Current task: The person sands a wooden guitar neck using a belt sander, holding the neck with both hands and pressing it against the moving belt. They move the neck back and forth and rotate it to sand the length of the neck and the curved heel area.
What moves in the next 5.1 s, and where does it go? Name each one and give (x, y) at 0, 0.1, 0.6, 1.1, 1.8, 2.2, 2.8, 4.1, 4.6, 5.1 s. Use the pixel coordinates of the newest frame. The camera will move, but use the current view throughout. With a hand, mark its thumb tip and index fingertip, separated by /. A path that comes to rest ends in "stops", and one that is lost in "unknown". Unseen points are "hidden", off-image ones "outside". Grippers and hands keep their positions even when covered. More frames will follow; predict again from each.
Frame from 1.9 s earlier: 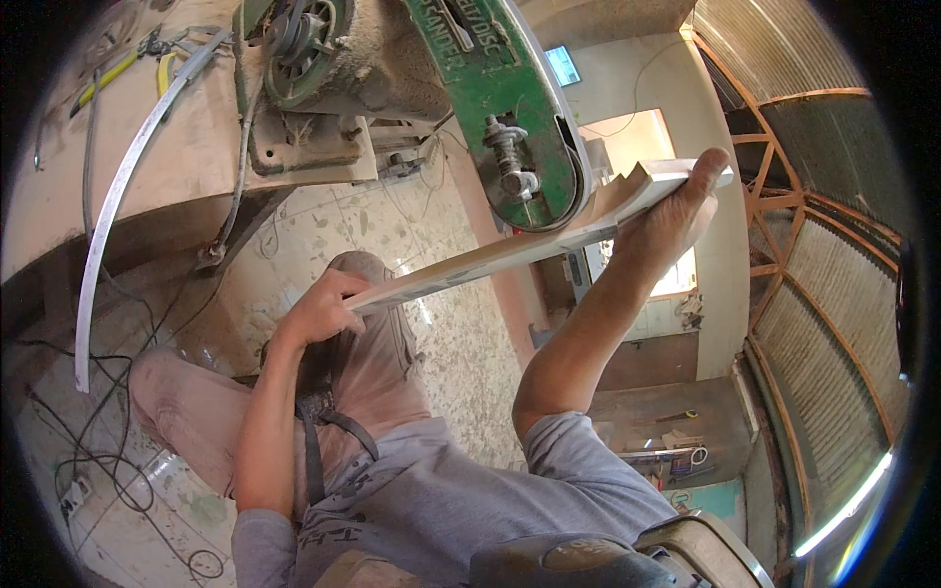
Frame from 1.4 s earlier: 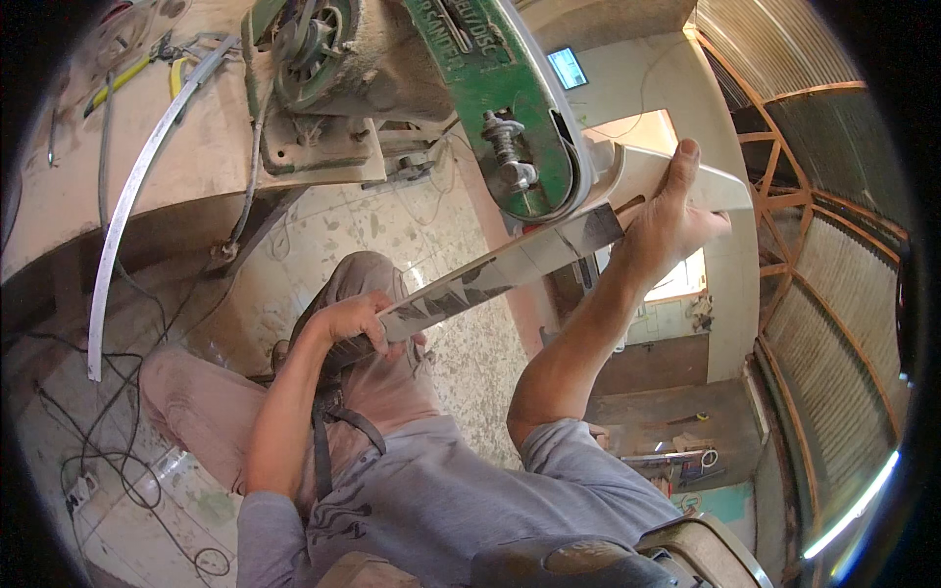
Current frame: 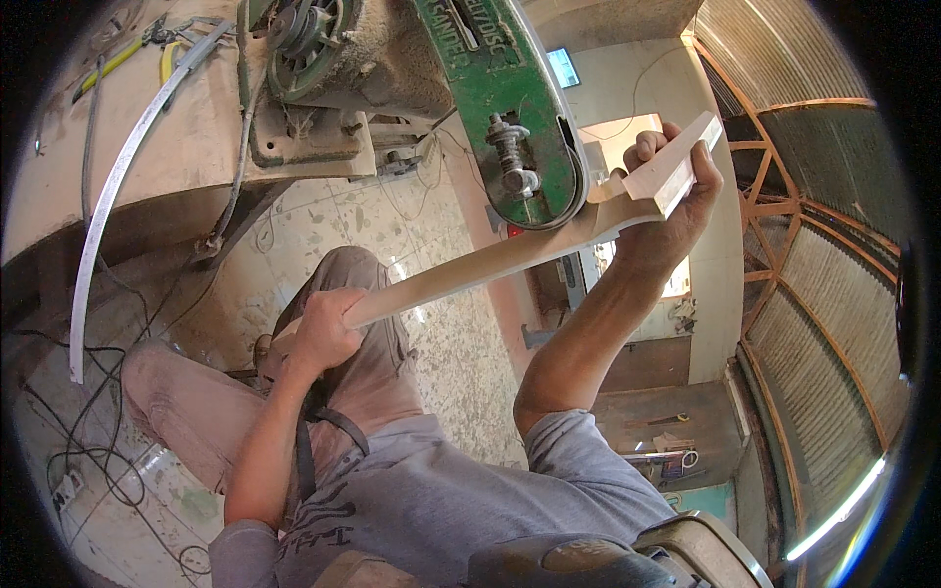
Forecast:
wooden guitar neck: (503, 259) (501, 257) (516, 267) (509, 257) (486, 268) (486, 266) (490, 252) (486, 259) (501, 260) (491, 245)
left hand: (353, 322)/(366, 302) (353, 322)/(367, 301) (361, 354)/(394, 342) (361, 352)/(382, 332) (334, 338)/(335, 317) (344, 333)/(348, 311) (360, 327)/(366, 309) (349, 330)/(355, 310) (343, 367)/(382, 360) (350, 342)/(367, 326)
right hand: (705, 150)/(663, 126) (707, 150)/(668, 131) (703, 156)/(692, 167) (696, 141)/(673, 149) (697, 159)/(645, 94) (694, 155)/(646, 100) (689, 138)/(650, 128) (702, 145)/(635, 126) (673, 160)/(651, 162) (673, 146)/(634, 146)

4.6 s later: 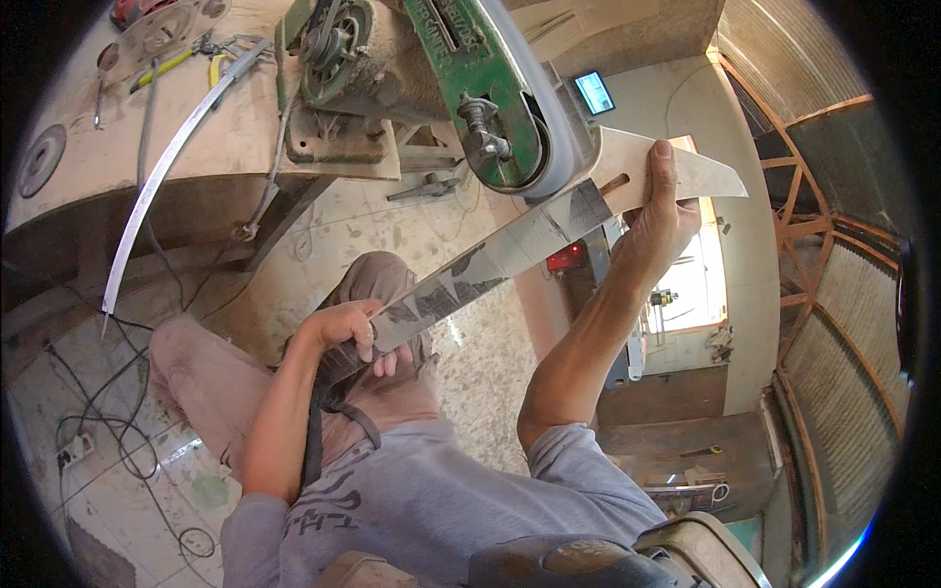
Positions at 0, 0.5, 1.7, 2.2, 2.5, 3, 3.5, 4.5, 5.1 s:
wooden guitar neck: (507, 251) (499, 238) (515, 275) (484, 289) (439, 320) (331, 358) (274, 494) (294, 455) (283, 460)
left hand: (359, 356)/(399, 355) (369, 335)/(387, 322) (381, 317)/(384, 292) (285, 359)/(288, 345) (233, 392)/(223, 417) (134, 419)/(124, 473) (227, 570)/outside (253, 551)/(246, 558) (249, 547)/(233, 551)
right hand: (664, 144)/(650, 153) (662, 129)/(632, 139) (666, 220)/(649, 190) (615, 254)/(601, 223) (587, 269)/(572, 238) (519, 287)/(495, 261) (382, 314)/(353, 303) (386, 302)/(358, 288) (383, 309)/(355, 298)

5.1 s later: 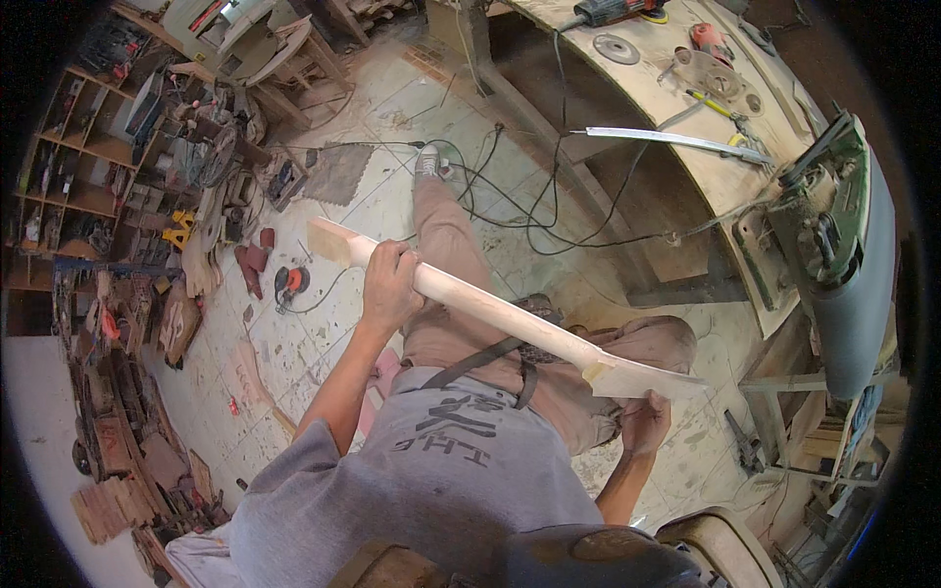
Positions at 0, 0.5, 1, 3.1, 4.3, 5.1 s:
wooden guitar neck: (503, 315) (526, 307) (564, 296) (509, 245) (468, 187) (463, 203)
left hand: (414, 279)/(414, 258) (441, 259)/(445, 238) (449, 235)/(450, 213) (430, 196)/(400, 182) (357, 118)/(400, 110) (352, 133)/(391, 119)
right hand: (653, 395)/(653, 370) (670, 409)/(669, 387) (691, 366)/(687, 345) (667, 346)/(670, 309) (623, 350)/(616, 327) (599, 358)/(610, 333)

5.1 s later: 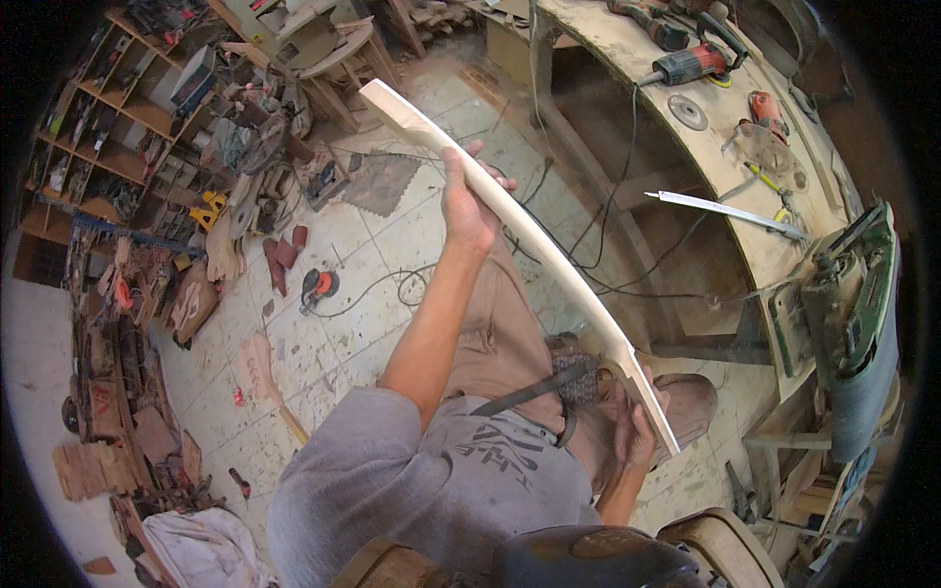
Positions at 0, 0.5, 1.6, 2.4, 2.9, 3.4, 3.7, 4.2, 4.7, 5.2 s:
wooden guitar neck: (541, 247) (532, 233) (505, 257) (501, 260) (519, 266) (806, 432) (865, 414) (873, 326) (875, 323) (875, 319)
left hand: (439, 153)/(478, 147) (492, 151)/(513, 155) (457, 132)/(480, 152) (443, 142)/(463, 160) (451, 144)/(461, 161) (749, 141)/(739, 177) (874, 208)/(860, 210) (867, 200)/(862, 206) (856, 209)/(860, 197) (850, 202)/(859, 182)
right hand: (638, 408)/(649, 386) (546, 379)/(568, 323) (519, 406)/(535, 362) (527, 400)/(537, 378) (557, 404)/(568, 370) outside unknown

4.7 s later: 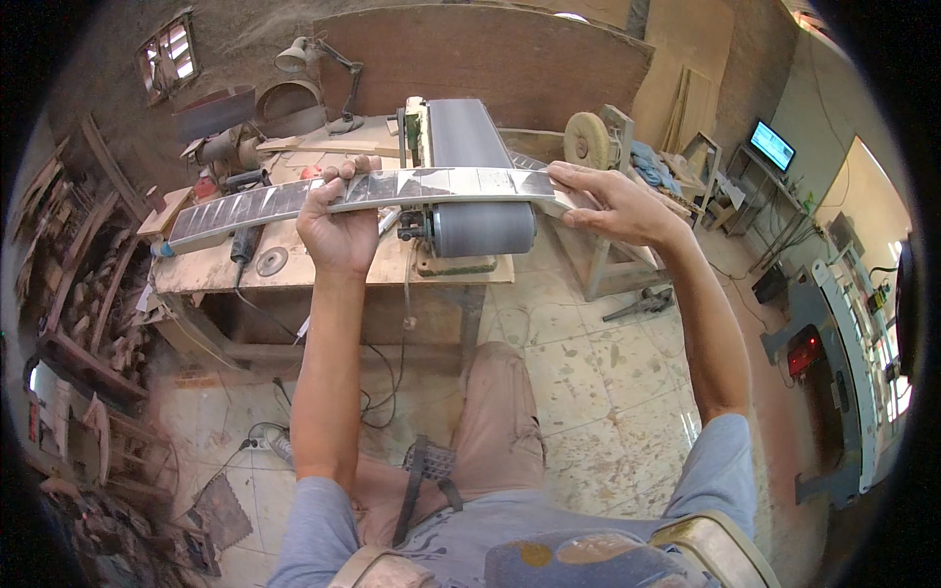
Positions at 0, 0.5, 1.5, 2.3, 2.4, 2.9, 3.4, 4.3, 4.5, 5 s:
wooden guitar neck: (426, 185) (421, 185) (418, 182) (414, 194) (422, 190) (444, 189) (456, 192) (441, 186) (432, 196) (427, 185)
left hand: (333, 185)/(330, 174) (321, 193)/(316, 172) (306, 174)/(317, 166) (311, 182)/(330, 184) (312, 180)/(335, 178) (362, 202)/(376, 173) (362, 187)/(379, 174) (313, 196)/(340, 172) (304, 189)/(328, 184) (284, 183)/(310, 173)
right hand: (561, 225)/(550, 166) (561, 217)/(549, 159) (562, 217)/(549, 162) (579, 234)/(563, 183) (578, 232)/(564, 172) (601, 220)/(591, 166) (617, 238)/(595, 190) (592, 224)/(572, 168) (586, 240)/(566, 186) (570, 218)/(556, 163)

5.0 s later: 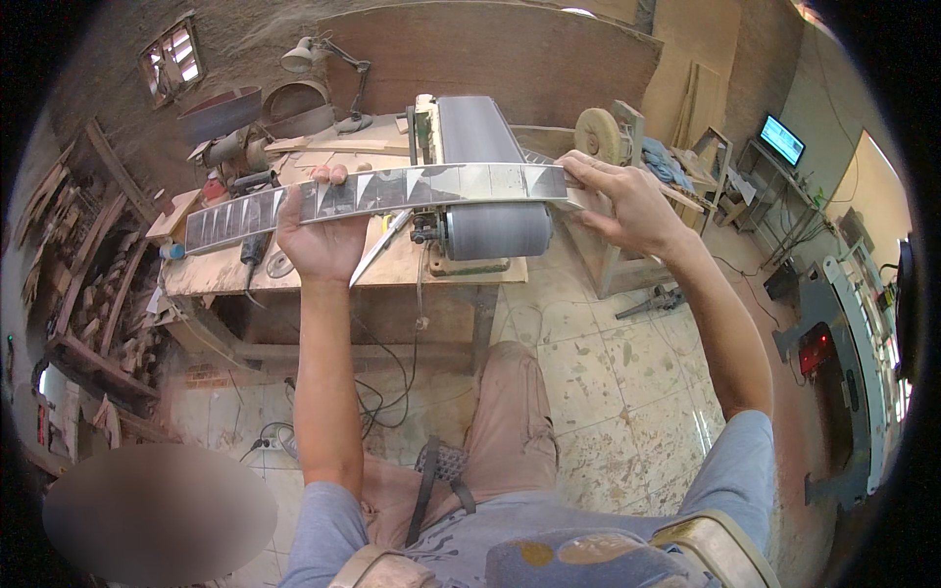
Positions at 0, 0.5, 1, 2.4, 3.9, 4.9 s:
wooden guitar neck: (438, 185) (443, 190) (434, 183) (490, 189) (464, 189) (452, 191)
left hand: (291, 185)/(318, 174) (298, 180)/(320, 175) (289, 184)/(316, 168) (372, 194)/(397, 175) (281, 175)/(329, 181) (277, 183)/(317, 179)
right hand: (584, 217)/(569, 161) (589, 235)/(571, 184) (590, 198)/(579, 159) (641, 240)/(626, 181) (645, 230)/(603, 207) (593, 229)/(574, 194)

